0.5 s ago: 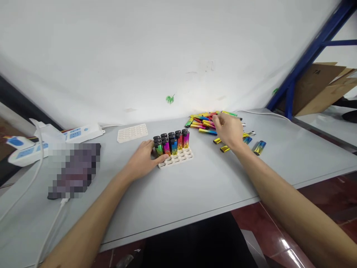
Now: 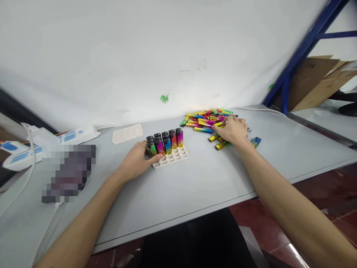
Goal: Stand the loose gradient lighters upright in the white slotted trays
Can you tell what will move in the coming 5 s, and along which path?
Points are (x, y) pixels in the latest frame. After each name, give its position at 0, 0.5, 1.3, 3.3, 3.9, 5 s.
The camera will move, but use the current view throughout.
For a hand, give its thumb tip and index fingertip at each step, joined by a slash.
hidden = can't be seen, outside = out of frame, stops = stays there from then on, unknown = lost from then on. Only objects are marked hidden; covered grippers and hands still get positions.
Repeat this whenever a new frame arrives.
gold-silver gradient lighter: (220, 125) (193, 133) (195, 129) (196, 135) (178, 143) (173, 146)
right hand: (214, 126)/(226, 121) (190, 142)/(192, 127) (192, 131)/(190, 132) (198, 124)/(189, 140) (176, 145)/(175, 141) (191, 124)/(193, 125)

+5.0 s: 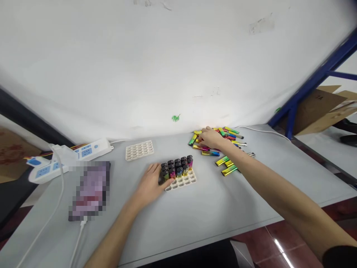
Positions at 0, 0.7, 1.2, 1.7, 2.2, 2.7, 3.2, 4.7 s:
red-gold gradient lighter: (200, 139) (205, 152) (207, 156) (213, 157) (212, 158) (198, 161) (193, 167) (190, 161)
green-gold gradient lighter: hidden hidden hidden hidden hidden hidden (227, 160) (211, 163)
left hand: (173, 178)/(167, 174) (172, 177)/(167, 174) (172, 176)/(167, 172) (172, 177)/(167, 172) (172, 178)/(167, 172) (171, 178)/(164, 173) (173, 185)/(165, 172) (171, 182)/(164, 166)
right hand: (200, 143)/(201, 144) (205, 153)/(202, 149) (205, 150)/(199, 155) (212, 147)/(215, 162) (209, 147)/(213, 163) (199, 159)/(197, 159) (195, 169)/(196, 164) (205, 159)/(218, 159)

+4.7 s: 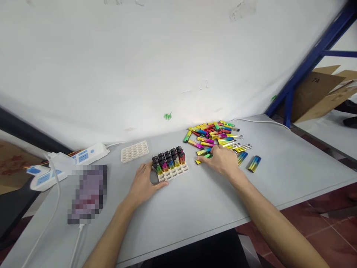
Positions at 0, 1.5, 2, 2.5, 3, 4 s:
green-gold gradient lighter: (204, 159) (205, 155) (203, 154) (200, 157) (179, 177) (160, 172)
right hand: (199, 155)/(213, 154) (204, 143)/(205, 161) (202, 143)/(204, 161) (200, 146)/(195, 162) (178, 177)/(181, 174) (161, 176)/(169, 178)

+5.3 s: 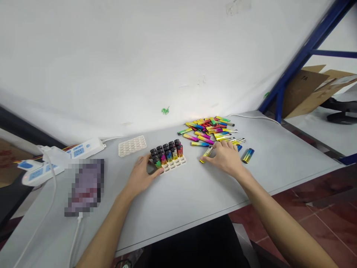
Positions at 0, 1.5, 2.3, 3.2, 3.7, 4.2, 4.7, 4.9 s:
gold-silver gradient lighter: (207, 154) (202, 153) (184, 157) (165, 164) (164, 161) stops
blue-gold gradient lighter: (200, 144) (200, 144) (200, 144) (200, 144) (203, 145) (204, 142) (203, 153) (203, 154)
right hand: (203, 156)/(212, 149) (200, 142)/(203, 160) (185, 158)/(184, 162) (168, 164)/(172, 168) (209, 149)/(209, 145) (200, 138)/(203, 140) (201, 145)/(203, 158) (201, 145)/(201, 160)

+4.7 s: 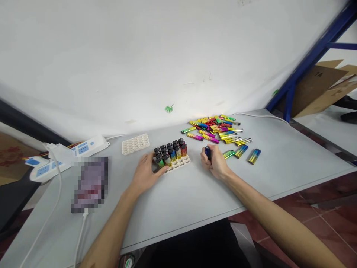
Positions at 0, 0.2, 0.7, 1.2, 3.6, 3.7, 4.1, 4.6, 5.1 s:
blue-gold gradient lighter: (208, 153) (208, 153) (207, 153) (189, 159) (174, 158) stops
magenta-gold gradient lighter: (195, 136) (195, 136) (195, 136) (195, 136) hidden (206, 140) (209, 143) (208, 143) (194, 150)
right hand: (206, 144)/(208, 158) (206, 144)/(206, 159) (206, 144)/(206, 159) (186, 163)/(187, 158) unknown

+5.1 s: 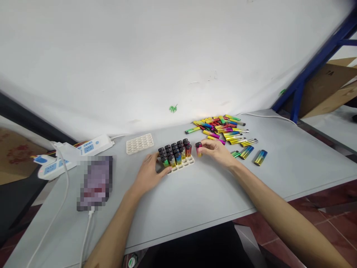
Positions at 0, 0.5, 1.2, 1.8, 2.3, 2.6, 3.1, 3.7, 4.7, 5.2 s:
magenta-gold gradient lighter: (199, 150) (189, 156) (184, 156) stops
right hand: (197, 150)/(197, 151) (190, 158)/(189, 153) (187, 158)/(189, 160) (202, 152)/(200, 157) (203, 152)/(201, 152) (202, 152)/(202, 156) (201, 153)/(202, 158) (216, 129)/(218, 126) (229, 123)/(225, 126) (216, 127)/(221, 129)

